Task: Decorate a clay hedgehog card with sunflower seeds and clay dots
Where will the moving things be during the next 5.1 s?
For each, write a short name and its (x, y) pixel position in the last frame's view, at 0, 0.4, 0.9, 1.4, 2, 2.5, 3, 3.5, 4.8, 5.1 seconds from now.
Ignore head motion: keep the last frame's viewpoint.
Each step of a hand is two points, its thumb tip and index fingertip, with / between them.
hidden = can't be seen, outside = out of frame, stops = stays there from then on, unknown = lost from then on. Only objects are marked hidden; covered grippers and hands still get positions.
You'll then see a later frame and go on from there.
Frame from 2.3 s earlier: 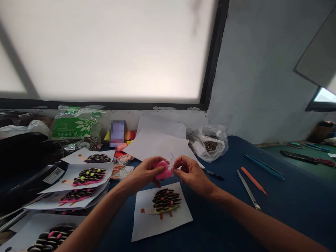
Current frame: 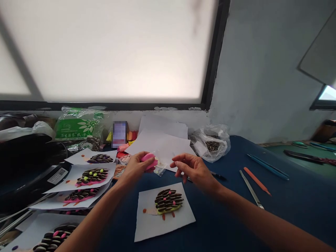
small bag of pink clay: (150, 162) (143, 161) (147, 162) (148, 163) (139, 162) stops
small pink clay dot: hidden (178, 174) (177, 178) (178, 170) (176, 168) (175, 167) hidden hidden (174, 168) (176, 177)
left hand: (160, 156)/(156, 158) (147, 157)/(148, 158) (149, 159)/(150, 154) (149, 160)/(152, 155) (156, 168)/(162, 167) (178, 159)/(179, 172) (171, 158)/(165, 162) (171, 159)/(171, 161) (178, 162)/(173, 178) (171, 162)/(169, 172)
right hand: (176, 162)/(172, 161) (178, 166)/(178, 169) (174, 167)/(178, 173) (177, 165)/(175, 165) (176, 164)/(180, 174) (174, 168)/(177, 171) (175, 166)/(184, 174) (178, 163)/(186, 174) (174, 169)/(176, 169) (175, 169)/(175, 172)

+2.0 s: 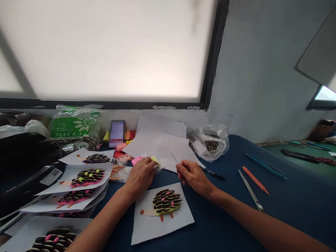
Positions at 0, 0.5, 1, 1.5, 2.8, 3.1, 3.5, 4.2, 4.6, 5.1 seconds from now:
small pink clay dot: (175, 169) (174, 167) hidden hidden (173, 168) (175, 177) (178, 192) (174, 195) stops
left hand: (154, 168)/(160, 167) (176, 159)/(178, 173) (170, 158)/(164, 162) (170, 159)/(169, 161) (176, 162)/(171, 178) (169, 162)/(168, 172) (163, 178)/(161, 179) stops
right hand: (175, 164)/(178, 174) (173, 168)/(176, 171) (174, 166)/(183, 174) (177, 163)/(184, 174) (173, 169)/(174, 169) (174, 169)/(173, 172) (181, 192)/(179, 193) (180, 194)/(173, 196) (182, 193)/(173, 196) (178, 195)/(173, 196)

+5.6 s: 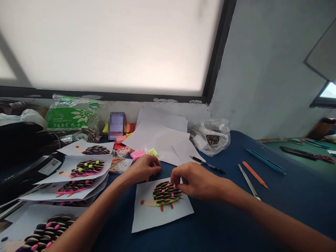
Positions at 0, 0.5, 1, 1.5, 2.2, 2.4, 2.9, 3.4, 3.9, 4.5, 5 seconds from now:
small pink clay dot: (175, 187) (175, 186) (175, 185) (174, 176) (176, 180) (176, 181) (178, 184) (179, 182) (178, 183) (176, 187) (175, 188)
left hand: (162, 169)/(160, 171) (162, 169)/(161, 171) (161, 169)/(160, 171) (168, 160)/(168, 163) (166, 163)/(166, 165) (161, 173)/(163, 173) (157, 178)/(162, 176) stops
right hand: (181, 185)/(173, 187) (180, 186)/(173, 188) (179, 187)/(173, 188) (176, 173)/(172, 176) (177, 164)/(184, 170) (182, 172)/(179, 175) (180, 185)/(177, 184) (181, 183)/(180, 183) (182, 185)/(174, 189) (179, 185)/(172, 188) (178, 184)/(173, 188)

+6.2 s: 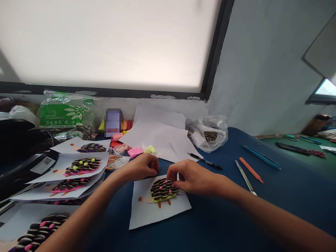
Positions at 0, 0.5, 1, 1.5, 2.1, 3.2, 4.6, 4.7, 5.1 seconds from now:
small pink clay dot: (166, 181) (166, 181) (166, 181) (172, 180) hidden hidden (201, 186) stops
left hand: (156, 173)/(158, 173) (157, 174)/(158, 173) (156, 173)/(158, 173) (162, 167)/(161, 166) (174, 172)/(169, 179) (175, 180)/(174, 186) (159, 169)/(158, 173) stops
right hand: (176, 184)/(168, 184) (176, 183)/(169, 183) (176, 181)/(168, 183) (175, 178)/(170, 179) (170, 164)/(168, 164) (173, 165)/(171, 169) (207, 185)/(204, 186) (206, 183)/(203, 186) (201, 181)/(199, 184)

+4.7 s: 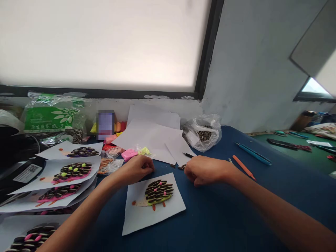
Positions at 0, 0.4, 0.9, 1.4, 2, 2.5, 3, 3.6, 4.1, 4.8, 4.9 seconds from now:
small pink clay dot: (195, 185) (195, 184) (180, 184) (184, 190) (174, 185) (169, 187) (168, 188) (167, 187) (168, 186) (163, 184) (163, 184)
right hand: (201, 182)/(197, 185) (195, 181)/(193, 184) (185, 181)/(184, 183) (186, 187)/(186, 185) (180, 182)/(178, 185) (171, 183)/(171, 186) (170, 185)/(171, 187) (171, 184)/(171, 188) (171, 182)/(170, 186) (171, 183)/(168, 186) (170, 182)/(167, 185)

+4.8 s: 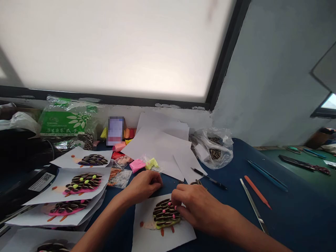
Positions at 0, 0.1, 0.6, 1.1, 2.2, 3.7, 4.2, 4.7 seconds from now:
white card with green clay and seed hedgehog: (162, 220) (162, 220) (162, 220) (162, 220) (162, 220) (168, 198) (143, 191) outside
small pink clay dot: (170, 204) (170, 204) (170, 203) (169, 204) (168, 204) (173, 182) (145, 181) (62, 218)
left hand: (159, 185)/(160, 189) (158, 185)/(160, 189) (158, 185)/(160, 189) (158, 185)/(160, 189) (151, 194)/(156, 193) (149, 169)/(152, 172) unknown
right hand: (180, 205)/(176, 208) (179, 205)/(175, 207) (180, 206)/(177, 209) (176, 206)/(177, 212) (182, 192)/(182, 196) (178, 178)/(178, 184) (156, 174)/(156, 178) (96, 204)/(93, 210)

